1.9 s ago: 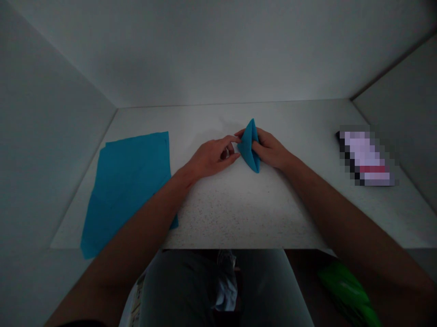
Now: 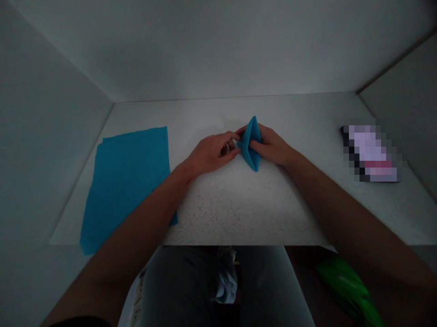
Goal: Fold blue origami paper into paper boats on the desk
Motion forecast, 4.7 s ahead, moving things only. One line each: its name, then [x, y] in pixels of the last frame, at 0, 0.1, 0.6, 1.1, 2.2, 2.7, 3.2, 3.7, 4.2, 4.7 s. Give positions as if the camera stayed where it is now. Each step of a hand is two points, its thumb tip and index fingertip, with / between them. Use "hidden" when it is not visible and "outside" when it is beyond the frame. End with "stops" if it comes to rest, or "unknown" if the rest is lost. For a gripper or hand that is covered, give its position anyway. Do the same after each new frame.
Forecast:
blue origami paper boat: [250, 144] [250, 144] [250, 144] [250, 145] [249, 145] [247, 146] [249, 146] [234, 138] stops
left hand: [237, 151]/[239, 143] [236, 151]/[239, 143] [237, 151]/[239, 143] [236, 152]/[239, 144] [235, 151]/[239, 143] [243, 169]/[246, 121] [247, 165]/[247, 119] [229, 137]/[234, 127] [232, 134]/[230, 126] [234, 143]/[237, 122]
right hand: [244, 143]/[236, 137] [244, 143]/[236, 138] [245, 144]/[237, 138] [245, 145]/[236, 138] [246, 145]/[237, 139] [240, 141]/[235, 135] [239, 145]/[235, 135] [242, 146]/[239, 130] [242, 138]/[243, 137] [238, 154]/[239, 125]

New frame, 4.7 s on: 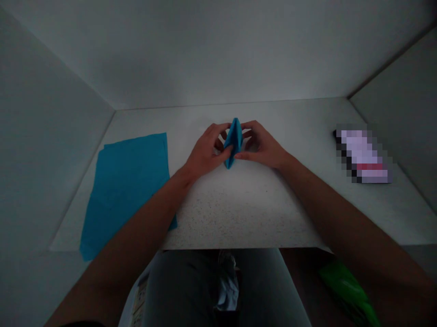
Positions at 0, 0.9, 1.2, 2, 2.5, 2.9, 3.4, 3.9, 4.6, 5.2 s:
blue origami paper boat: [234, 141] [235, 143] [233, 145] [230, 114] [246, 130] [242, 132] [239, 129] [234, 130] [230, 133] [226, 129]
left hand: [231, 147]/[233, 127] [232, 138]/[230, 134] [232, 136]/[227, 139] [202, 114]/[198, 125] [234, 140]/[227, 124] [233, 140]/[222, 122] [217, 121]/[214, 136] [202, 116]/[207, 131] [221, 127]/[217, 118] [212, 119]/[209, 113]
right hand: [235, 158]/[235, 131] [239, 142]/[237, 131] [237, 147]/[238, 144] [273, 106]/[266, 112] [245, 138]/[243, 124] [248, 128]/[250, 122] [270, 110]/[254, 128] [267, 112]/[257, 116] [237, 147]/[234, 144] [246, 134]/[245, 134]

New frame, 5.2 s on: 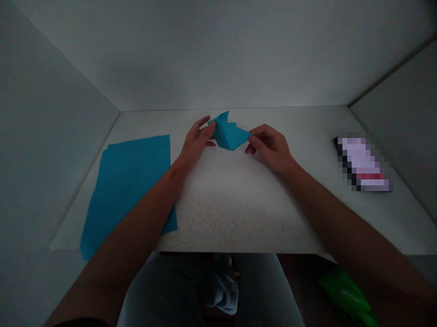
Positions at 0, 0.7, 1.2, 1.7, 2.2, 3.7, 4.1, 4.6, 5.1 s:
blue origami paper boat: [229, 134] [225, 131] [222, 132] [223, 133] [218, 137] [222, 129] [225, 135] [228, 130] [268, 107]
left hand: [215, 123]/[212, 118] [231, 145]/[222, 125] [226, 139]/[222, 121] [210, 119]/[209, 123] [205, 115]/[206, 121] [184, 108]/[203, 121] [220, 128]/[213, 129] [195, 113]/[199, 123] [198, 115]/[197, 118]
right hand: [248, 140]/[247, 139] [249, 140]/[251, 137] [241, 151]/[244, 139] [251, 132]/[253, 128] [242, 144]/[243, 147] [253, 135]/[257, 143] [243, 143]/[251, 148] [255, 133]/[254, 141] [287, 116]/[287, 116]

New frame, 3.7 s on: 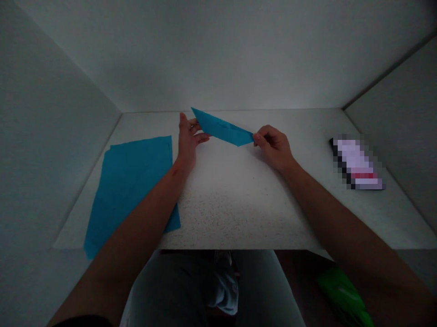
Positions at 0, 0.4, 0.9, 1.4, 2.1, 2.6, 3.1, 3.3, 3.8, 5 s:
blue origami paper boat: [223, 130] [226, 136] [228, 131] [267, 109] [265, 112] [262, 112] [259, 114] stops
blue origami paper sheet: [133, 185] [133, 185] [133, 185] [133, 185] [133, 185] [133, 185] [137, 195] [137, 191] [152, 179] [255, 192]
left hand: [187, 110]/[204, 122] [221, 129]/[214, 130] [197, 114]/[201, 124] [200, 116]/[198, 119] [202, 125]/[207, 136] [153, 238]/[151, 207] [154, 247]/[155, 220] [138, 241]/[151, 222] [150, 217]/[165, 204] [276, 253]/[280, 244]
right hand: [253, 136]/[256, 143] [243, 144]/[251, 149] [255, 134]/[254, 141] [285, 118]/[285, 118] [274, 125]/[279, 112] [275, 127]/[275, 115] [276, 129]/[278, 116] [280, 127]/[287, 113] [286, 156]/[293, 145] [271, 222]/[262, 200]

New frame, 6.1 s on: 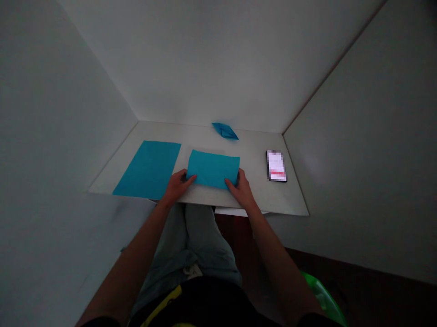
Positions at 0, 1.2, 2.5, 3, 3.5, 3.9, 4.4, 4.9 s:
blue origami paper sheet: [213, 170] [206, 174] [213, 179] [214, 183] [211, 187] [209, 185] [214, 192] [219, 184]
left hand: [195, 176]/[190, 179] [198, 178]/[200, 169] [203, 193]/[206, 177] [205, 201]/[210, 194] [206, 184]/[205, 182] [208, 187]/[207, 183] [208, 190]/[213, 188] [211, 199]/[216, 187]
right hand: [225, 179]/[231, 168] [214, 192]/[215, 180] [224, 180]/[223, 176] [224, 179]/[221, 174] [217, 188]/[216, 183] [213, 199]/[215, 185] [216, 206]/[213, 192] [220, 200]/[226, 180]

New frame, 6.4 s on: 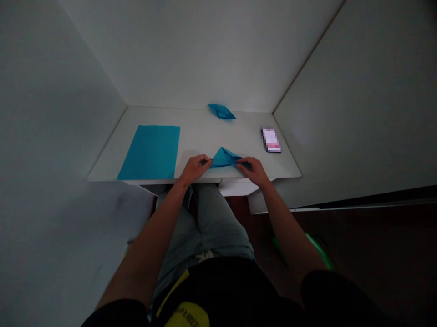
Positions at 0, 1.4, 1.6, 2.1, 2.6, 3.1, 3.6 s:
blue origami paper sheet: [225, 159] [224, 162] [224, 166] [225, 165] [225, 166] [225, 164] [226, 171]
left hand: [212, 161]/[211, 164] [208, 158]/[207, 162] [213, 162]/[210, 159] [218, 179]/[222, 167] [216, 170]/[215, 168] [211, 156]/[211, 154] [218, 171]/[223, 164]
right hand: [237, 166]/[236, 163] [239, 164]/[237, 162] [239, 164]/[236, 161] [232, 177]/[231, 164] [237, 170]/[234, 169] [241, 158]/[238, 156] [237, 182]/[234, 166]

